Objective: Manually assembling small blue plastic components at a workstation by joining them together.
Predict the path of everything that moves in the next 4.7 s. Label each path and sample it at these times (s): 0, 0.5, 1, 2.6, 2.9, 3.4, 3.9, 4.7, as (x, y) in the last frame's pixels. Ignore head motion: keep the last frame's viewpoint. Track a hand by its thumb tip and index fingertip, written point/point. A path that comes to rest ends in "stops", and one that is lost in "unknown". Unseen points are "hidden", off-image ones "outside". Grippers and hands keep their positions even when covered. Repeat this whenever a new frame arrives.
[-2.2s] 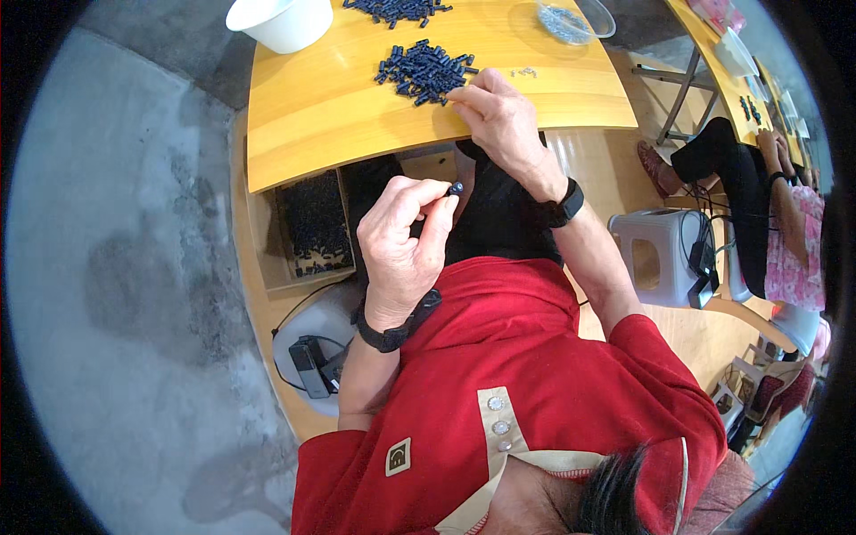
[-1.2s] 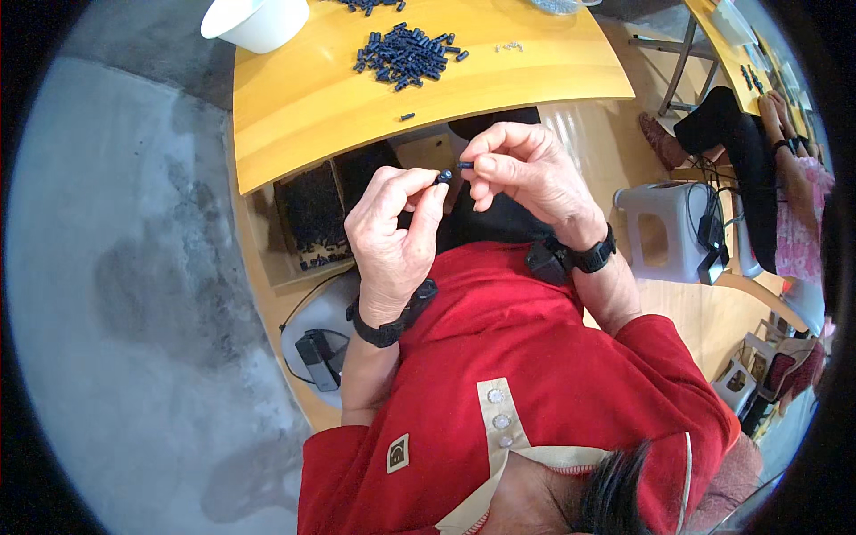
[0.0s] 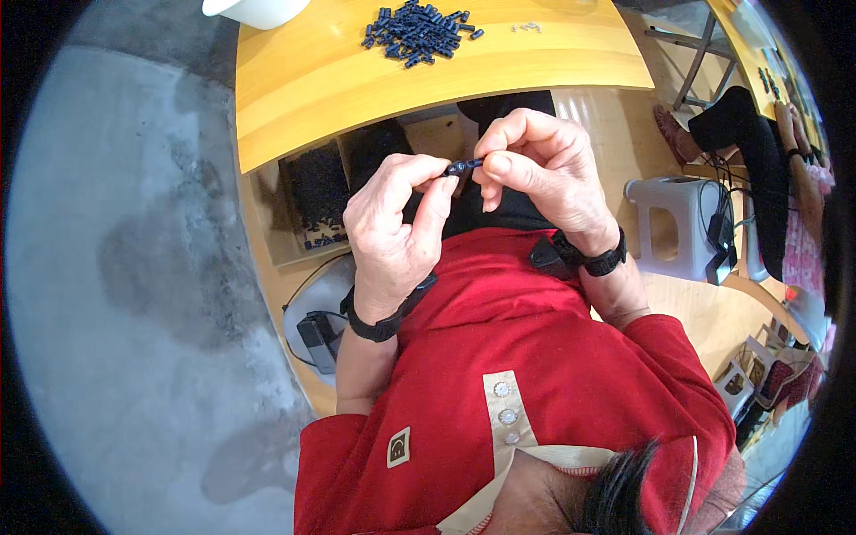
blue plastic sleeve: (453, 169) (462, 177) (470, 189) hidden (323, 99) (317, 80) stops
thin blue plastic insert: (473, 163) (479, 172) (478, 188) hidden hidden hidden hidden hidden
left hand: (446, 178)/(442, 164) (447, 180)/(448, 172) (450, 194)/(455, 186) (441, 171)/(438, 165) (326, 104)/(318, 105) (318, 83)/(311, 83) (341, 101)/(332, 93) (466, 164)/(468, 139)
right hand: (494, 157)/(483, 155) (492, 169)/(489, 164) (485, 190)/(485, 182) (449, 159)/(446, 175) (455, 97)/(461, 96) (451, 56)/(457, 51) (453, 50)/(459, 46) (501, 145)/(481, 137)

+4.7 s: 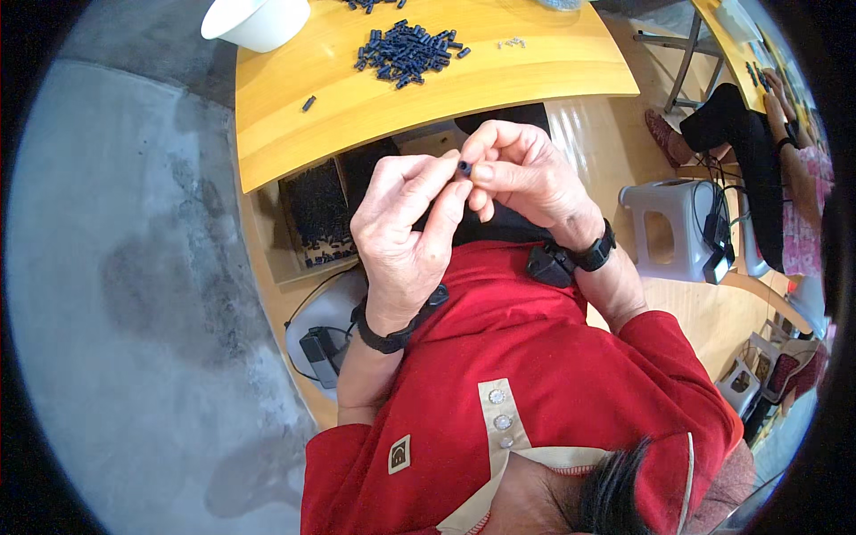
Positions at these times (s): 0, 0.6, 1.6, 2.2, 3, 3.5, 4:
blue plastic sleeve: (464, 169) (442, 161) (441, 168) (451, 169) (457, 186) (422, 171) (418, 170)
tiny metal spring: hidden hidden hidden (499, 123) (456, 149) (428, 167) (424, 166)
left hand: (453, 181)/(453, 157) (437, 170)/(432, 152) (437, 176)/(433, 166) (442, 181)/(438, 168) (446, 193)/(443, 182) (418, 180)/(410, 173) (413, 179)/(404, 173)
right hand: (485, 162)/(466, 155) (457, 153)/(444, 159) (496, 102)/(501, 87) (508, 115)/(496, 119) (472, 177)/(467, 175) (429, 117)/(438, 117) (428, 80)/(436, 76)

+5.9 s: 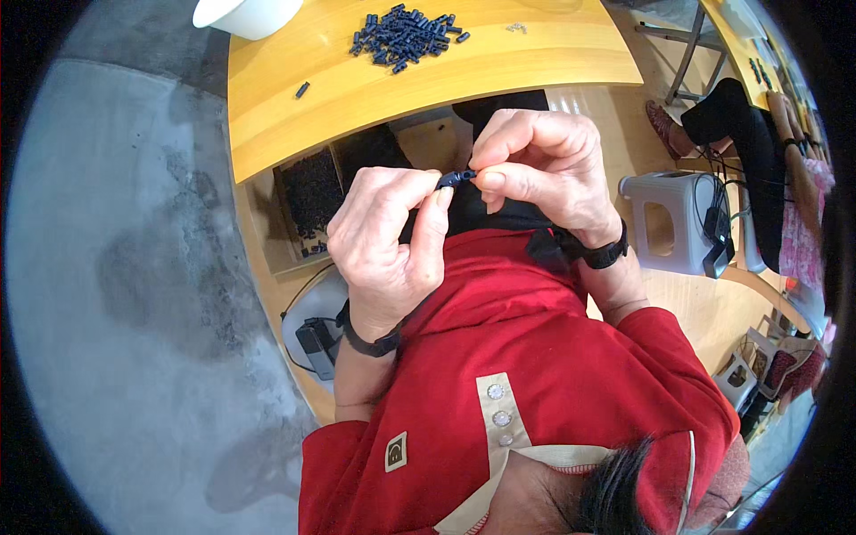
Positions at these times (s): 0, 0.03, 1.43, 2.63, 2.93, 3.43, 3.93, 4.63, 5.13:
blue plastic sleeve: (449, 179) (449, 179) (457, 175) (357, 130) (340, 123) (313, 93) stops
blue plastic sleeve: hidden hidden hidden hidden hidden hidden hidden (423, 66) (445, 160)
left hand: (435, 186)/(436, 172) (436, 186)/(437, 173) (450, 182)/(450, 171) (441, 171)/(438, 157) (346, 130)/(336, 125) (311, 101)/(307, 91) (342, 110)/(335, 106) (387, 140)/(380, 131) (435, 178)/(431, 154)
right hand: (482, 178)/(480, 166) (483, 178)/(481, 167) (474, 157)/(471, 168) (434, 164)/(423, 169) (431, 119)/(418, 133) (467, 97)/(464, 106) (457, 67)/(457, 63) (430, 76)/(428, 64) (467, 153)/(449, 147)

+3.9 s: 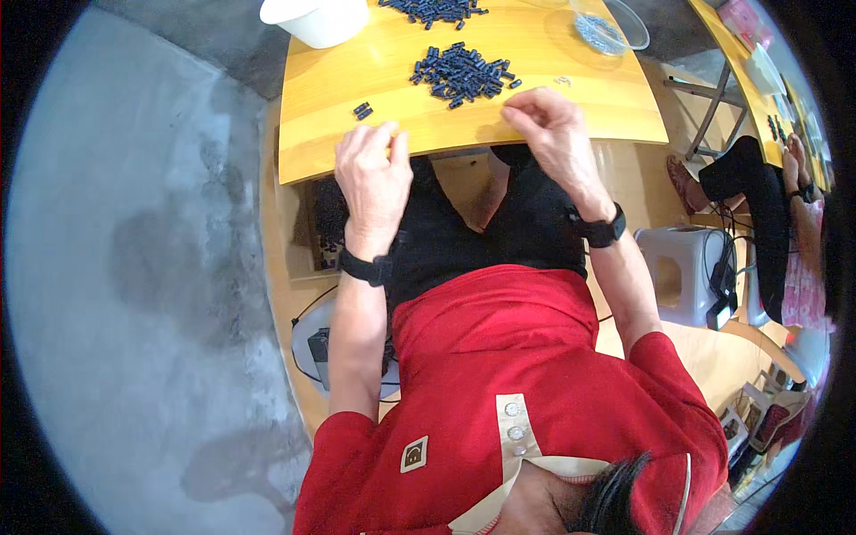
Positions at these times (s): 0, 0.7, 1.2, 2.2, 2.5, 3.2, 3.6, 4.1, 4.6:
blue plastic sleeve: hidden (477, 106) (496, 196) (486, 191) (482, 192) (480, 194) (491, 194) (497, 204) (505, 207)
tiny metal spring: hidden hidden hidden hidden hidden hidden (537, 138) (520, 200) (513, 205)
left hand: (398, 134)/(391, 128) (439, 170)/(433, 161) (484, 211)/(486, 189) (477, 199)/(477, 187) (476, 197)/(473, 188) (475, 200)/(473, 190) (484, 200)/(483, 189) (488, 212)/(487, 198) (490, 213)/(494, 199)
right hand: (508, 111)/(508, 107) (483, 116)/(483, 104) (517, 193)/(501, 185) (503, 173)/(497, 185) (560, 96)/(563, 93) (558, 100)/(563, 98) (548, 136)/(527, 126) (532, 198)/(525, 169) (523, 205)/(523, 172)

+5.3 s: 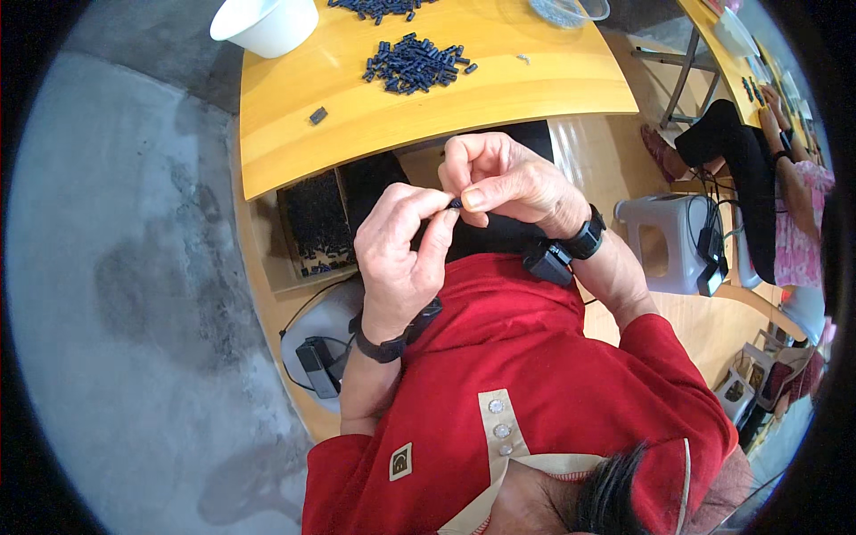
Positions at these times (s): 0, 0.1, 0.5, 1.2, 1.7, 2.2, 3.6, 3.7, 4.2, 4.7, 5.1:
blue plastic sleeve: (455, 203) (444, 196) (429, 189) (424, 188) (439, 192) (467, 209) (470, 211) (469, 212) (471, 212) (463, 214) (461, 206)
tiny metal spring: (455, 192) (452, 192) (440, 185) (435, 181) (444, 187) (465, 204) (467, 206) (466, 207) hidden hidden hidden
thin blue plastic insert: hidden hidden hidden hidden (474, 144) (494, 192) (485, 197) (485, 203) (478, 207) (468, 211) (468, 199)
left hand: (449, 208)/(447, 199) (443, 204)/(439, 194) (431, 197)/(425, 185) (425, 193)/(420, 184) (433, 201)/(430, 188) (448, 215)/(444, 202) (450, 214)/(445, 206) (450, 215)/(445, 207) (451, 213)/(449, 209) (449, 220)/(444, 216) (446, 211)/(445, 204)
right hand: (470, 199)/(464, 189) (461, 177)/(459, 175) (430, 88)/(436, 87) (456, 105)/(459, 94) (486, 139)/(464, 132) (513, 185)/(496, 176) (505, 195)/(488, 180) (506, 199)/(491, 188) (502, 200)/(489, 196) (485, 211)/(483, 208) (484, 185)/(467, 191)

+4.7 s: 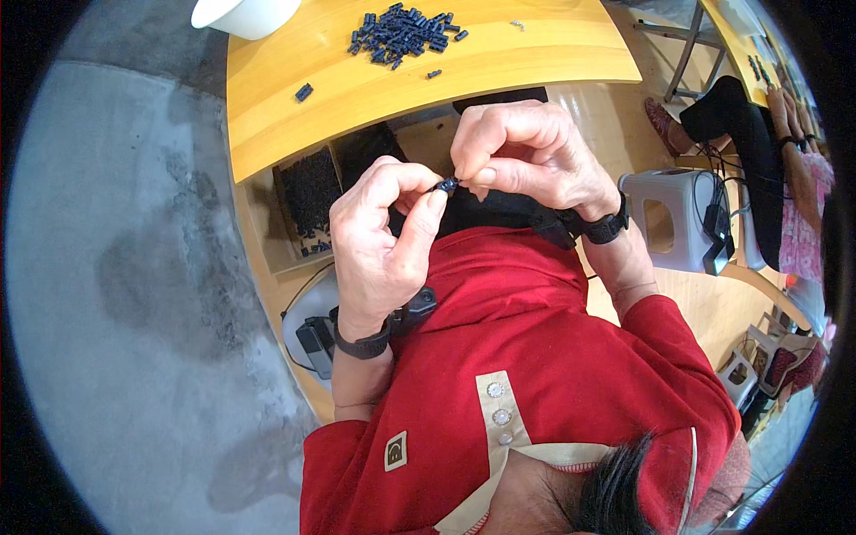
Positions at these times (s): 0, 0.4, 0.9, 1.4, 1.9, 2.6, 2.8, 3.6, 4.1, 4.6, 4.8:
blue plastic sleeve: (445, 186) (443, 177) (452, 175) hidden hidden (311, 95) (310, 95) stops
blue plastic sleeve: hidden hidden hidden (457, 34) (457, 34) (457, 34) (457, 34) (461, 35) (496, 89) (464, 163) (457, 166)
left hand: (437, 193)/(432, 189) (434, 184)/(432, 176) (446, 183)/(443, 170) (442, 179)/(444, 161) (440, 170)/(438, 157) (315, 100)/(314, 97) (310, 104)/(304, 99) (400, 134)/(392, 131) (426, 151)/(420, 141) (454, 172)/(456, 154) (454, 179)/(452, 165)
right hand: (474, 182)/(473, 179) (473, 155)/(456, 162) (475, 152)/(471, 167) (451, 171)/(438, 180) (441, 161)/(428, 168) (484, 73)/(486, 82) (511, 50)/(513, 55) (472, 40)/(467, 32) (513, 91)/(487, 83) (474, 159)/(476, 160) (467, 164)/(471, 166)

